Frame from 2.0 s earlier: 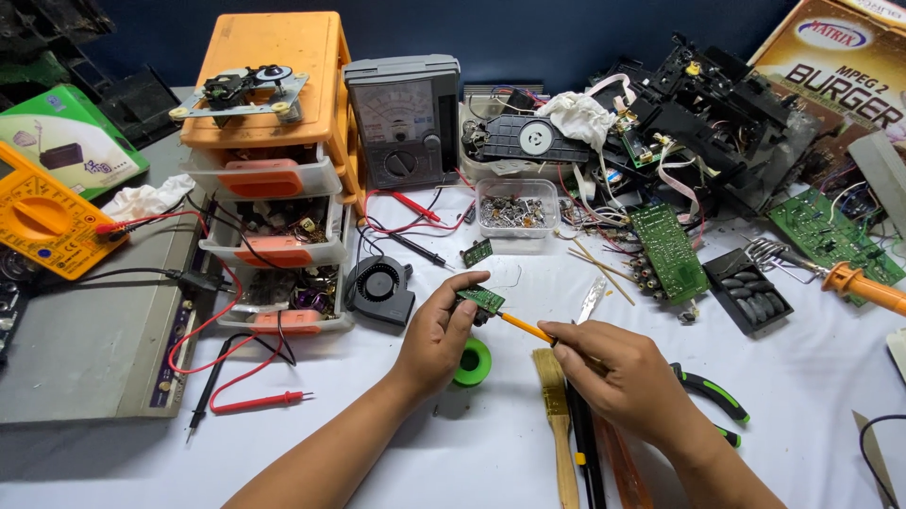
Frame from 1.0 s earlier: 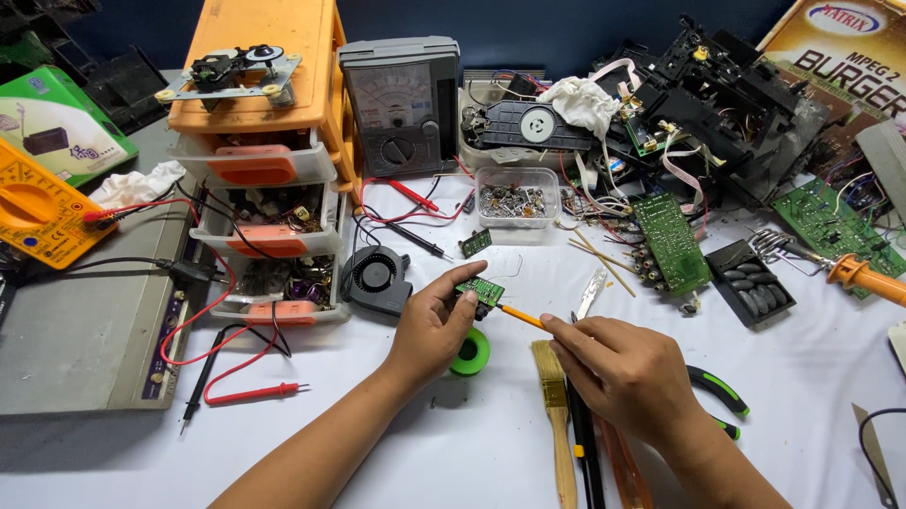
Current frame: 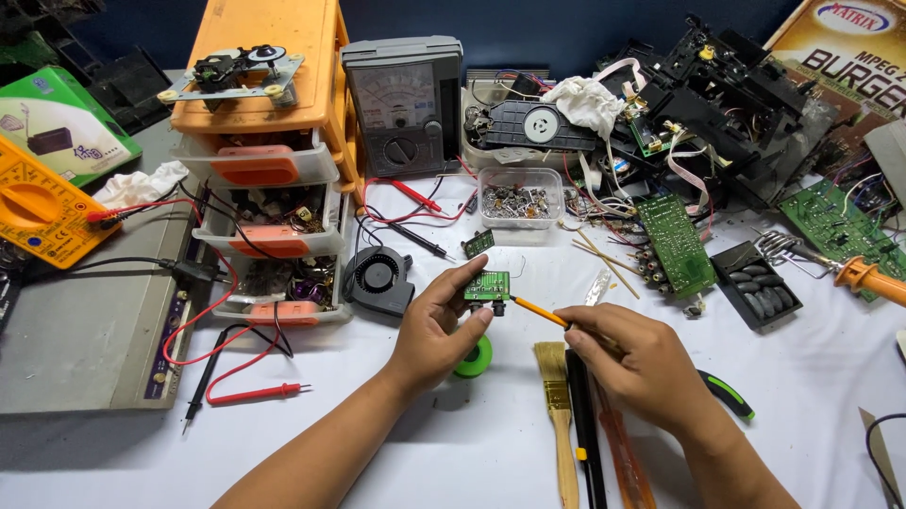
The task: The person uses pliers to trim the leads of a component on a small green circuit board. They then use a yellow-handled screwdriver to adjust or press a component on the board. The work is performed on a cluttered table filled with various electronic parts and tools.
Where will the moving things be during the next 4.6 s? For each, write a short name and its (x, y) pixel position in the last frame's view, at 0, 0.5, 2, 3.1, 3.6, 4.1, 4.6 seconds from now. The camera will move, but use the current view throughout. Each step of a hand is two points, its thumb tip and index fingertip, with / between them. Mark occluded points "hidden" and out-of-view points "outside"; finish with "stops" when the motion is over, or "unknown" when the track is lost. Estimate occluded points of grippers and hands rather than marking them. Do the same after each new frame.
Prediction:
small green circuit board with two black jacks: (487, 288) (510, 304) (540, 340) (537, 344) (538, 335) stops
yellow-handled screwdriver: (580, 331) (596, 334) (586, 384) (581, 390) (584, 372) stops
left hand: (487, 312)/(486, 258) (515, 345)/(501, 279) (525, 375)/(533, 352) (537, 373)/(534, 351) (520, 357)/(523, 323) (515, 351)/(510, 320) (516, 352)/(511, 327)
right hand: (571, 338)/(560, 318) (563, 342)/(559, 307) (567, 370)/(557, 352) (565, 374)/(560, 352) (561, 356)/(557, 337) stops

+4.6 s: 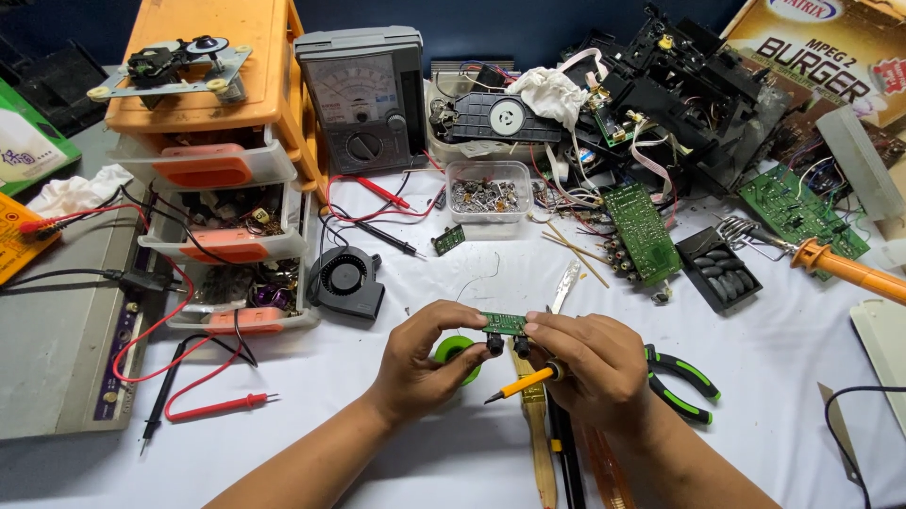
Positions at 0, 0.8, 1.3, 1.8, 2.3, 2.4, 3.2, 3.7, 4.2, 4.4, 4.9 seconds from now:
small green circuit board with two black jacks: (504, 327) (505, 328) (506, 328) (506, 337) (498, 331) (498, 331) (496, 337) (468, 307) (436, 265) (439, 267) (451, 280)
yellow-handled screwdriver: (552, 372) (547, 375) (548, 381) (539, 393) (562, 376) (561, 366) (544, 368) (566, 333) (583, 293) (589, 297) (583, 328)
left hand: (487, 349)/(481, 324) (491, 362)/(475, 309) (488, 359)/(478, 303) (481, 362)/(484, 315) (473, 355)/(486, 304) (472, 351)/(488, 303) (478, 348)/(489, 294) (461, 324)/(449, 281) (426, 283)/(406, 246) (428, 282)/(409, 248) (462, 312)/(432, 254)
right hand: (535, 351)/(529, 330) (544, 354)/(528, 338) (559, 355)/(529, 345) (524, 369)/(514, 356) (521, 364)/(536, 319) (517, 364)/(533, 299) (505, 369)/(517, 313) (526, 345)/(541, 282) (581, 304)/(575, 281) (587, 307)/(580, 281) (586, 311)/(561, 302)

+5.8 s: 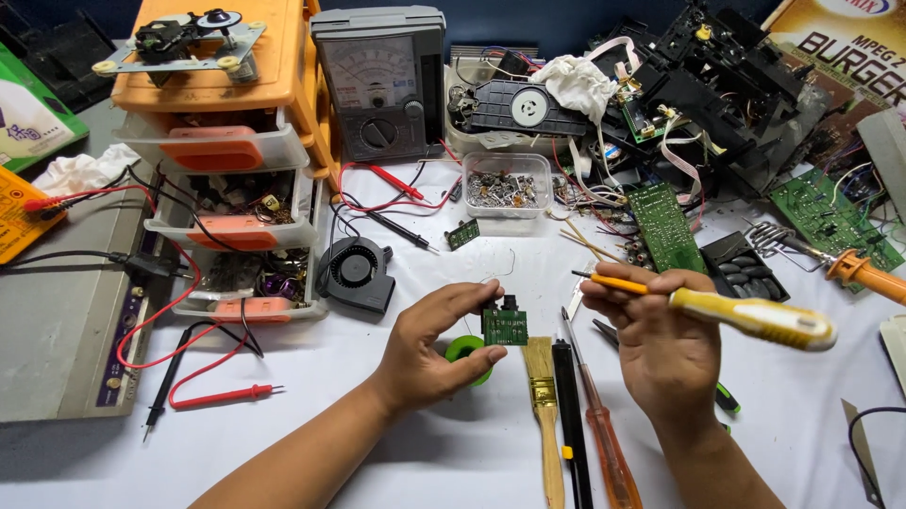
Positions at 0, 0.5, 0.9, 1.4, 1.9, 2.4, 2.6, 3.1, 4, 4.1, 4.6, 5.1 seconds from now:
small green circuit board with two black jacks: (504, 325) (516, 334) (518, 339) (514, 340) (513, 336) (512, 339) (512, 338) (516, 335) (483, 301) (485, 305) (518, 353) (525, 347)
yellow-handled screwdriver: (694, 303) (655, 341) (625, 371) (621, 378) (613, 382) (615, 381) (613, 382) (616, 386) (572, 296) (564, 311) (555, 315) (555, 315)
left hand: (502, 351)/(495, 285) (514, 363)/(503, 311) (519, 370)/(514, 320) (517, 371)/(514, 316) (512, 367)/(510, 308) (510, 366)/(510, 311) (510, 364)/(509, 310) (513, 362)/(513, 304) (491, 331)/(471, 272) (494, 335)/(474, 275) (519, 381)/(510, 323) (514, 364)/(522, 312)
right hand: (651, 299)/(653, 289) (583, 339)/(604, 329) (565, 356)/(582, 349) (562, 360)/(580, 353) (556, 359)/(572, 355) (556, 359)/(570, 355) (554, 359)/(568, 356) (558, 358)/(570, 355) (574, 318)/(576, 297) (567, 332)/(571, 316) (522, 376)/(520, 324) (531, 374)/(529, 334)

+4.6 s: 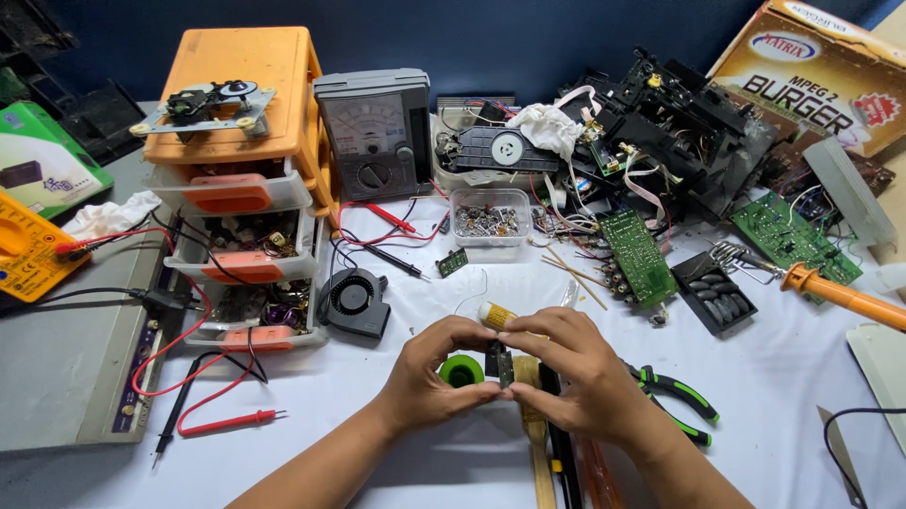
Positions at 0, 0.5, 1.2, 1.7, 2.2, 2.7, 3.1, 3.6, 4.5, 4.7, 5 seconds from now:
small green circuit board with two black jacks: (501, 365) (507, 359) (506, 358) (506, 360) (511, 334) (503, 342) (502, 343) (508, 351) (508, 351) (522, 328) (569, 286)
left hand: (503, 390)/(492, 337) (498, 374)/(502, 326) (497, 376)/(500, 327) (498, 378)/(499, 329) (491, 355)/(491, 300) (489, 358)/(497, 310) (494, 367)/(493, 307) (500, 374)/(502, 315) (497, 373)/(504, 315) (501, 371)/(492, 289) (486, 338)/(491, 294)
right hand: (506, 387)/(501, 338) (514, 384)/(511, 347) (514, 382)/(508, 345) (515, 380)/(507, 347) (519, 352)/(518, 321) (507, 356)/(511, 326) (504, 374)/(526, 299) (505, 375)/(521, 323) (506, 377)/(519, 322) (519, 355)/(537, 302) (566, 310)/(591, 267)

